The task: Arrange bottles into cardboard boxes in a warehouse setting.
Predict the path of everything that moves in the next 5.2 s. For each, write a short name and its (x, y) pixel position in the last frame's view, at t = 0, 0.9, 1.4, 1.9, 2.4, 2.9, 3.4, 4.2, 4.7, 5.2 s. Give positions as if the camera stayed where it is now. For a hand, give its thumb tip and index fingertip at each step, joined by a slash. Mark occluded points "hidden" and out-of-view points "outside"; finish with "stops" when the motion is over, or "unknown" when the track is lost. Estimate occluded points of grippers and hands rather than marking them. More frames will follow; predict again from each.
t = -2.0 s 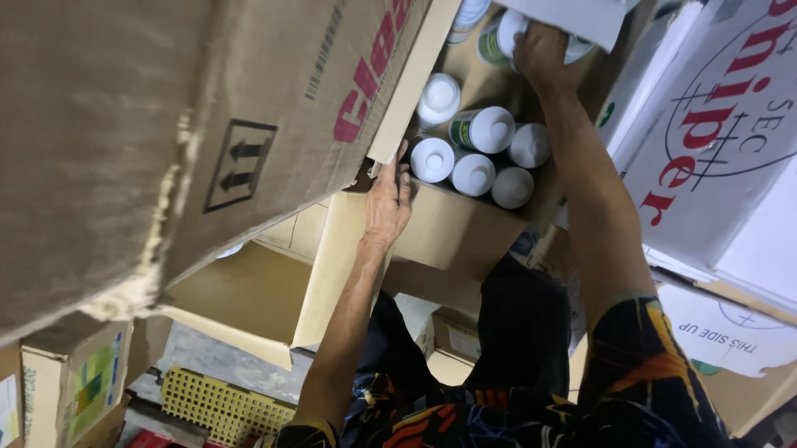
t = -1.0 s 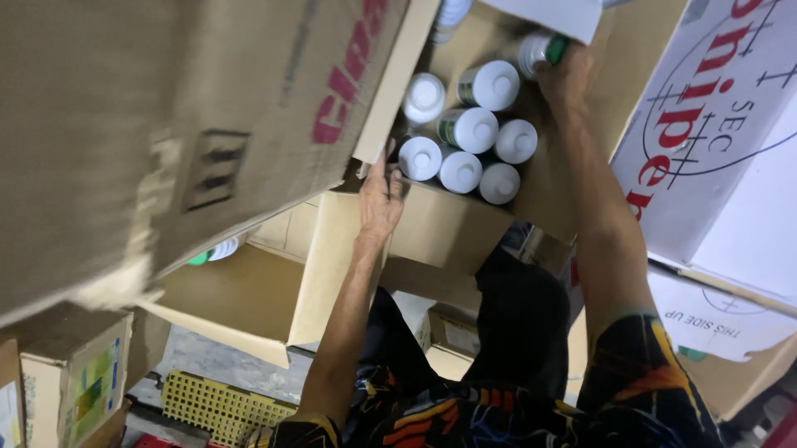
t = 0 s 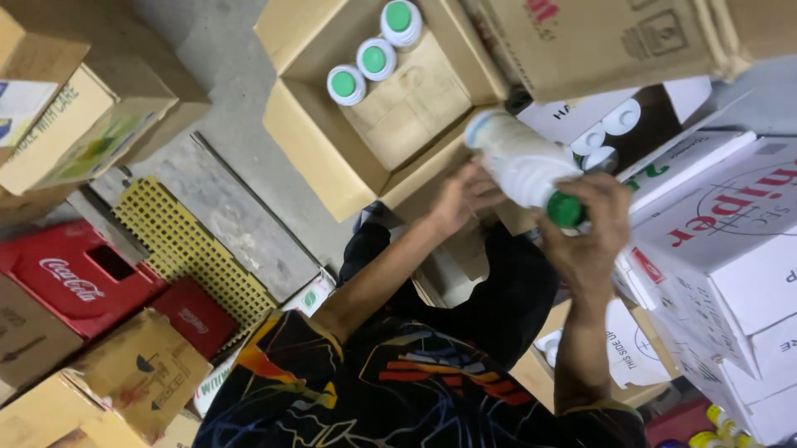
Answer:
white ribbed bottle with green cap: (523, 164) (365, 91) (366, 110) stops
white ribbed bottle with green cap: hidden hidden hidden hidden hidden hidden (621, 35) (660, 102) (539, 175) (437, 122)
white cardboard box marked 7-7: (604, 131) (604, 131) (604, 131) (604, 131) (604, 131) (592, 124) (619, 125) (602, 135) stops
left hand: (475, 160)/(495, 169) (363, 105)/(374, 96) (369, 116)/(380, 108) (402, 132)/(401, 126) (573, 186)/(581, 161) (566, 94)/(556, 78) (573, 105)/(575, 81) (546, 139)/(547, 125) (502, 154)/(524, 158) (419, 134)/(436, 135)
right hand: (532, 208)/(563, 186) (365, 95)/(349, 75) (379, 111)/(377, 65) (517, 156)/(520, 147) (604, 187)/(631, 188) (639, 94)/(663, 79) (639, 30)/(648, 30) (663, 118)/(711, 104) (553, 217)/(598, 202) (433, 156)/(451, 121)

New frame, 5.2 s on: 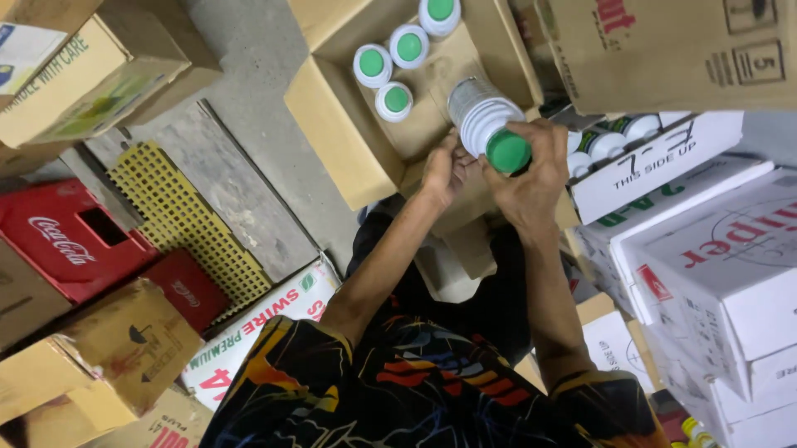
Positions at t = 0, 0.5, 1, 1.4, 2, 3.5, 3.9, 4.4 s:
white ribbed bottle with green cap: (395, 101) (398, 90) (390, 85) (392, 86) (392, 103) stops
white ribbed bottle with green cap: (487, 123) (439, 83) (423, 67) (425, 68) (425, 82) stops
white-capped bottle with green label: (565, 135) (565, 135) (565, 135) (565, 135) (565, 135) (558, 125) (570, 136) (595, 202)
left hand: (455, 131)/(472, 134) (411, 112)/(394, 69) (395, 102)/(390, 64) (408, 109)/(390, 66) (512, 192)/(539, 167) (532, 192)/(546, 167) (533, 193)/(547, 179) (587, 172)/(604, 184)
right hand: (484, 158)/(514, 126) (433, 95)/(451, 65) (412, 73)/(434, 49) (425, 85)/(448, 58) (558, 164)/(559, 158) (563, 132)/(583, 117) (579, 143)/(597, 136) (607, 238)/(639, 236)

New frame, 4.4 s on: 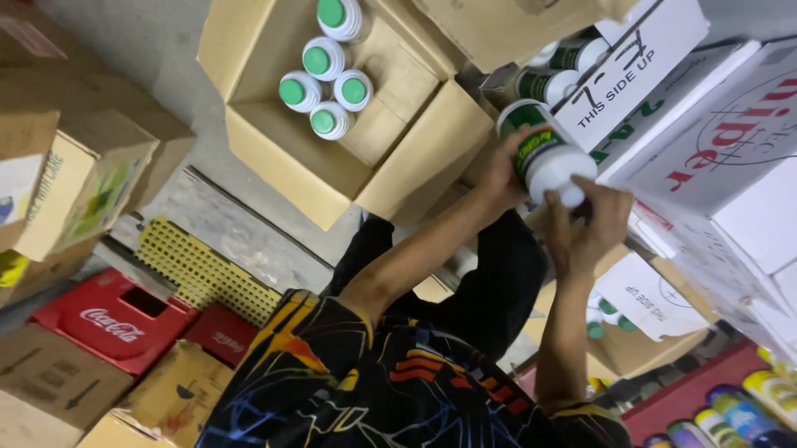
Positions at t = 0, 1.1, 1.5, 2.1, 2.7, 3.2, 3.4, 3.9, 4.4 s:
white-capped bottle with green label: (545, 153) (394, 83) (401, 120) (463, 198) (497, 338) (477, 347) (480, 344) (515, 427) outside
left hand: (523, 126)/(548, 132) (379, 83)/(415, 81) (376, 109)/(400, 107) (427, 159)/(449, 172) (480, 287)/(484, 304) (473, 305)/(472, 320) (480, 304)/(481, 319) (483, 308)/(478, 324) (477, 386)/(473, 394)
right hand: (546, 194)/(573, 183) (392, 102)/(408, 84) (400, 154)/(415, 142) (442, 247)/(461, 245) (484, 367)/(503, 375) (467, 367)/(496, 384) (481, 375)/(506, 379) outside outside

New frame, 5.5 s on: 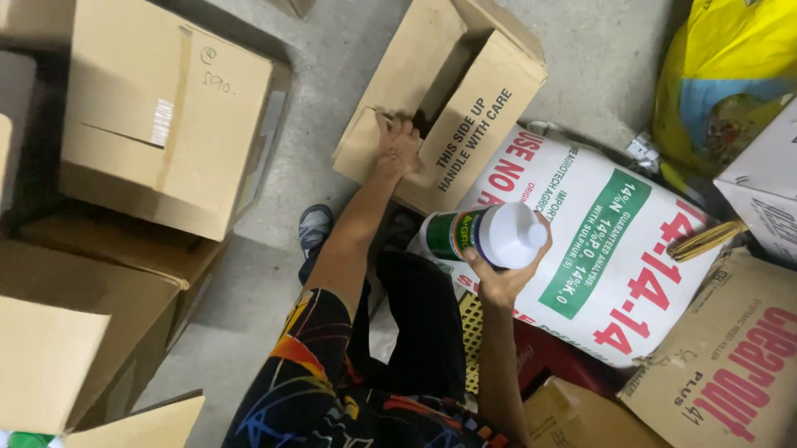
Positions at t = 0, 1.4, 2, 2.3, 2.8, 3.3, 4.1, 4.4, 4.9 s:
white-capped bottle with green label: (483, 235) (123, 435) outside outside outside outside hidden outside outside
small brown cardboard box printed THIS SIDE UP: (442, 106) (196, 150) (175, 161) (176, 173) (216, 174) stops
left hand: (425, 174)/(414, 127) (128, 216)/(131, 201) (123, 241)/(119, 235) (134, 215)/(89, 184) (82, 208)/(77, 174) (51, 240)/(58, 214) outside outside outside
right hand: (469, 248)/(540, 214) (180, 423)/(210, 272) outside outside outside unknown

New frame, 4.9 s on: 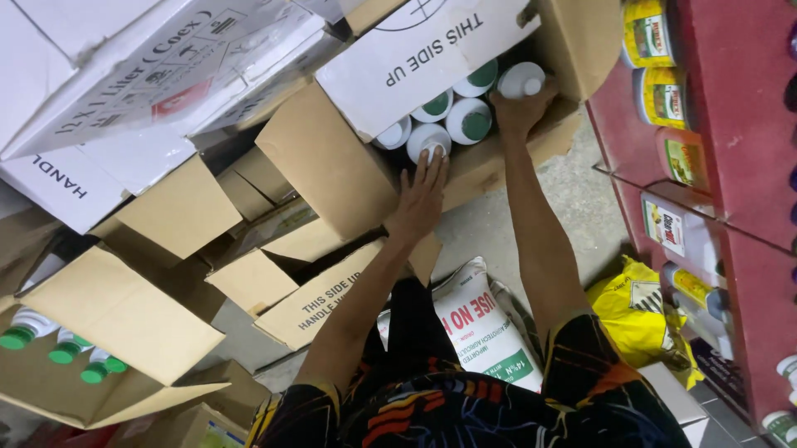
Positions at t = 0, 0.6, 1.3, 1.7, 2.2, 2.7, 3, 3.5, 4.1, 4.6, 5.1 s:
white-capped bottle with green label: (521, 83) (507, 103) stops
small brown cardboard box printed THIS SIDE UP: (311, 274) (311, 274) (312, 252) (304, 275) (312, 321) (266, 267) (284, 260) (289, 253) stops
white cardboard box marked 7-7: (106, 180) (106, 180) (106, 180) (106, 180) (106, 180) (106, 180) (106, 180) (62, 173) (88, 178) (60, 166) (64, 164)
left hand: (440, 193)/(443, 157) (386, 239)/(389, 222) (270, 319)/(230, 321) (259, 327)/(229, 327) (273, 355)/(272, 356) (251, 325)/(245, 326) (265, 330)/(245, 336) (185, 239)/(190, 238) (186, 240)/(190, 242) (100, 176)/(51, 173) (130, 181)/(75, 162)
right hand: (501, 81)/(560, 58) (481, 184)/(511, 167) (433, 251)/(436, 245) (416, 316)/(425, 293) (375, 391)/(375, 391) (318, 328)/(306, 323) (306, 291)/(292, 279) (91, 191)/(55, 158) (99, 179)/(53, 150) (100, 103)/(114, 98) (138, 166)/(86, 155)

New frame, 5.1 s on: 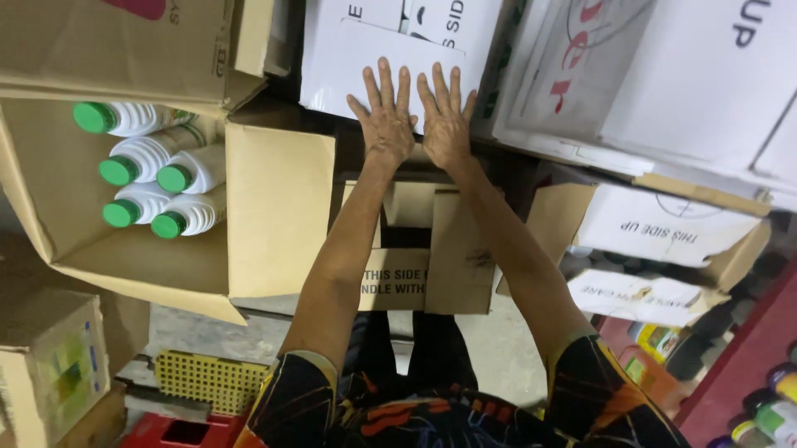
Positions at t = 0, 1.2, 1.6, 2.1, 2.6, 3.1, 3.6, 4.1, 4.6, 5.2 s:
white-capped bottle with green label: (665, 291) (665, 291) (662, 291) (756, 388) (684, 369) (508, 292) (481, 192) (467, 139) (401, 117) (325, 76)
white cardboard box marked 7-7: (398, 62) (403, 93) (403, 93) (403, 93) (403, 93) (404, 58) (401, 67) (407, 66) (370, 73) (343, 60)
left hand: (413, 116)/(402, 67) (457, 208)/(448, 179) (513, 223)/(515, 205) (618, 289)/(623, 277) (636, 311)/(656, 302) (408, 130)/(390, 115) (444, 150)/(448, 118) (396, 153)/(396, 123) (301, 144)/(291, 90) (297, 137)/(290, 82)
right hand: (434, 114)/(420, 74) (636, 329)/(652, 322) (656, 292)/(678, 295) (752, 405)/(784, 410) outside (503, 322)/(586, 285) (475, 222)/(559, 190) (457, 153)/(514, 118) (397, 132)/(445, 92) (314, 80)/(328, 60)

